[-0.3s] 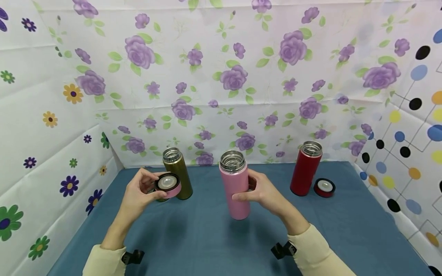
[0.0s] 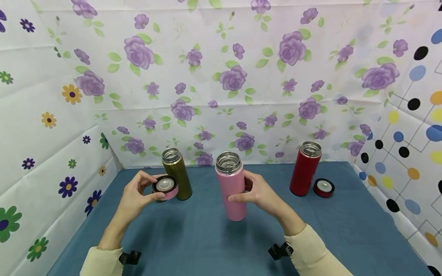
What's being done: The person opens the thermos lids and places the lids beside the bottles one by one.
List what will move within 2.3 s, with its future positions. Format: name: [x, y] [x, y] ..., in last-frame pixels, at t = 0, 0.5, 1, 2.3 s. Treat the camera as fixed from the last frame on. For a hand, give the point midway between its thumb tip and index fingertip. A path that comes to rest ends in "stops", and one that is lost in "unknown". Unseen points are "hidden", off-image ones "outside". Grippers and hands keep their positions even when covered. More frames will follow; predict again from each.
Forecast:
pink thermos bottle: [232, 188] [221, 191] [201, 191] [179, 198]
pink thermos lid: [166, 187] [159, 192] [157, 197] [153, 210]
left hand: [159, 186] [156, 187] [157, 192] [154, 202]
right hand: [225, 184] [214, 185] [194, 186] [173, 192]

